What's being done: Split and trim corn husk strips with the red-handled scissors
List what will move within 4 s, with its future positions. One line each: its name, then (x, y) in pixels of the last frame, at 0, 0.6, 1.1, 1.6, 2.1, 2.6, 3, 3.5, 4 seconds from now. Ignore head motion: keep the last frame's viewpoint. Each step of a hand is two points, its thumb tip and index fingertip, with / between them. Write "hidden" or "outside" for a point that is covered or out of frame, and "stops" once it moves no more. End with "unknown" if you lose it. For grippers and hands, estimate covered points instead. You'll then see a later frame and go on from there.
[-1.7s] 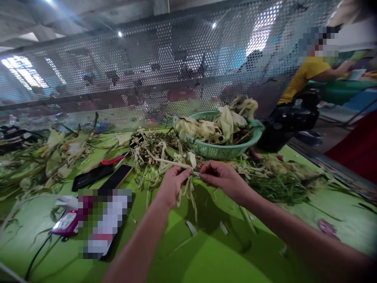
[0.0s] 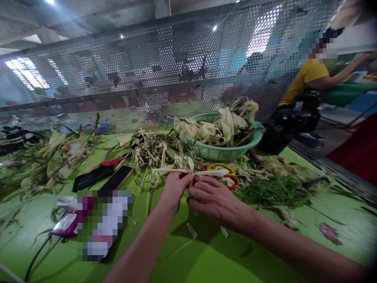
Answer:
knotted pale corn husk strip: (190, 174) (201, 174) (195, 170) (200, 173) (200, 172) (196, 172) (197, 173) (194, 178) (197, 177)
left hand: (198, 174)/(196, 174) (205, 176)/(207, 177) (193, 172)/(192, 173) (203, 180)/(203, 180) (203, 178)/(203, 178) (197, 173)/(197, 175) (198, 176)/(199, 180) (202, 190)/(206, 185) (205, 184)/(206, 189)
right hand: (194, 202)/(191, 203) (206, 171)/(207, 171) (207, 173)/(199, 160) (204, 176)/(203, 176) (205, 173)/(207, 173) (204, 170)/(200, 179) (205, 171)/(203, 170) (201, 182)/(199, 184) (201, 178)/(203, 177)

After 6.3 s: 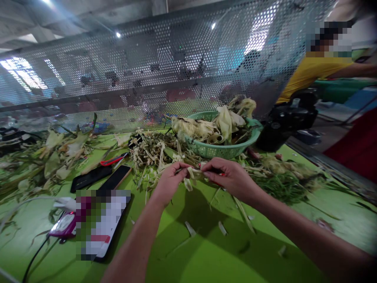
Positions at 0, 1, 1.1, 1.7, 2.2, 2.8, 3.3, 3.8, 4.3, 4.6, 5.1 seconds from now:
knotted pale corn husk strip: (194, 171) (196, 173) (196, 173) (196, 166) (201, 166) (198, 168) (203, 173) (193, 167) (196, 167) (200, 174) (202, 173)
left hand: (189, 169)/(192, 169) (195, 175)/(195, 175) (195, 176)/(196, 176) (191, 170)/(190, 169) (193, 175)/(195, 175) (196, 177)/(203, 181) (195, 181)/(202, 176) (190, 169)/(192, 170) (192, 173)/(196, 172) (195, 178)/(199, 182) (201, 174)/(197, 184)
right hand: (206, 173)/(202, 173) (203, 175)/(199, 176) (203, 175)/(200, 174) (198, 173)/(201, 166) (201, 169)/(202, 168) (201, 173)/(198, 167) (212, 158)/(211, 163) (203, 170)/(208, 178) (208, 163)/(202, 167) (206, 165)/(204, 169) (209, 161)/(209, 164)

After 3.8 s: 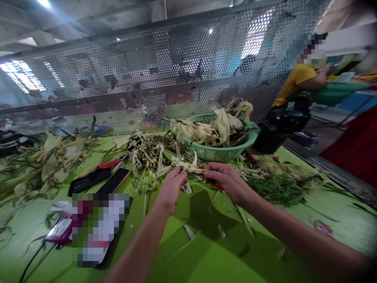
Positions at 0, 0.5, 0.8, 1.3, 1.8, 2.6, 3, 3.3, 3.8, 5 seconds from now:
knotted pale corn husk strip: (192, 169) (195, 169) (199, 176) (201, 176) (199, 176) (193, 170) (195, 174) (195, 175) (199, 181) (191, 172)
left hand: (188, 172)/(191, 173) (191, 176)/(195, 175) (194, 180)/(198, 184) (199, 176)/(196, 187) (210, 193)/(211, 198) (195, 173)/(196, 174) (201, 179)/(199, 174) (199, 179)/(195, 173) (207, 185)/(202, 187) (193, 171)/(193, 174)
right hand: (202, 172)/(207, 180) (206, 166)/(200, 170) (205, 168)/(203, 172) (207, 163)/(208, 166) (199, 179)/(200, 180) (198, 175)/(198, 177) (201, 174)/(205, 179) (203, 173)/(206, 176) (202, 172)/(206, 177) (201, 182)/(202, 183)

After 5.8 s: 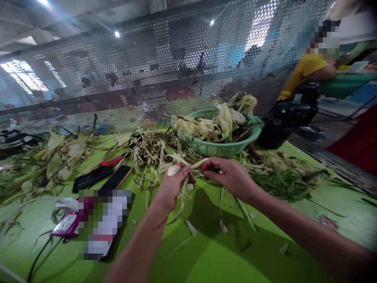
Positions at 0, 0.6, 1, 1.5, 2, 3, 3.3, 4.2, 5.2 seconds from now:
knotted pale corn husk strip: (189, 168) (199, 173) (200, 174) (200, 173) (201, 174) (194, 169) (194, 169) (197, 182) (195, 168)
left hand: (190, 165)/(189, 171) (205, 176)/(200, 178) (206, 177)/(202, 178) (208, 179)/(208, 178) (206, 177)/(203, 178) (196, 169)/(192, 169) (197, 170)/(192, 168) (199, 177)/(197, 182) (196, 169)/(196, 171)
right hand: (203, 172)/(203, 172) (207, 166)/(206, 168) (207, 164)/(210, 168) (204, 169)/(206, 172) (205, 165)/(205, 170) (210, 161)/(210, 157) (200, 172)/(204, 178) (194, 196)/(187, 184) (204, 172)/(197, 171)

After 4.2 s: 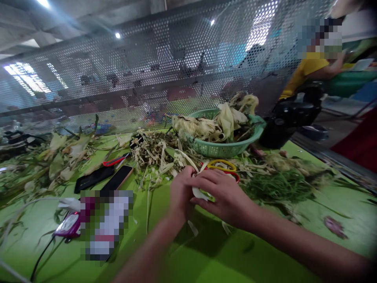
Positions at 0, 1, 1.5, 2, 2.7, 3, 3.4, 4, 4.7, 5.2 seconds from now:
knotted pale corn husk strip: (198, 182) (196, 168) (197, 172) (199, 170) (195, 170) (198, 168) (200, 166) (205, 168) (197, 173) (199, 171)
left hand: (200, 177)/(198, 182) (197, 169)/(197, 171) (199, 170)/(199, 176) (203, 173)/(202, 176) (197, 173)/(197, 178) (200, 181)/(200, 185) (204, 176)/(205, 182) (209, 176)/(213, 181) (203, 176)/(198, 177) (195, 172)/(197, 171)
right hand: (195, 196)/(188, 184) (205, 172)/(198, 171) (204, 174)/(202, 174) (204, 169)/(207, 169) (204, 174)/(200, 173) (205, 173)/(203, 173) (203, 170)/(205, 170) (206, 168)/(210, 168) (204, 173)/(202, 174) (208, 169)/(204, 168)

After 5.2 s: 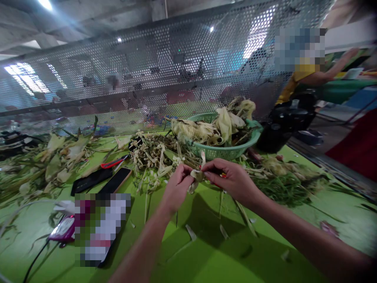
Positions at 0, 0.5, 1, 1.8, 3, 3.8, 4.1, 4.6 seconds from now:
right hand: (206, 172)/(202, 172) (207, 172)/(203, 173) (207, 172)/(200, 173) (207, 176)/(201, 177) (201, 179)/(200, 177) (206, 170)/(210, 160) (197, 178)/(199, 171) (205, 169)/(207, 170)

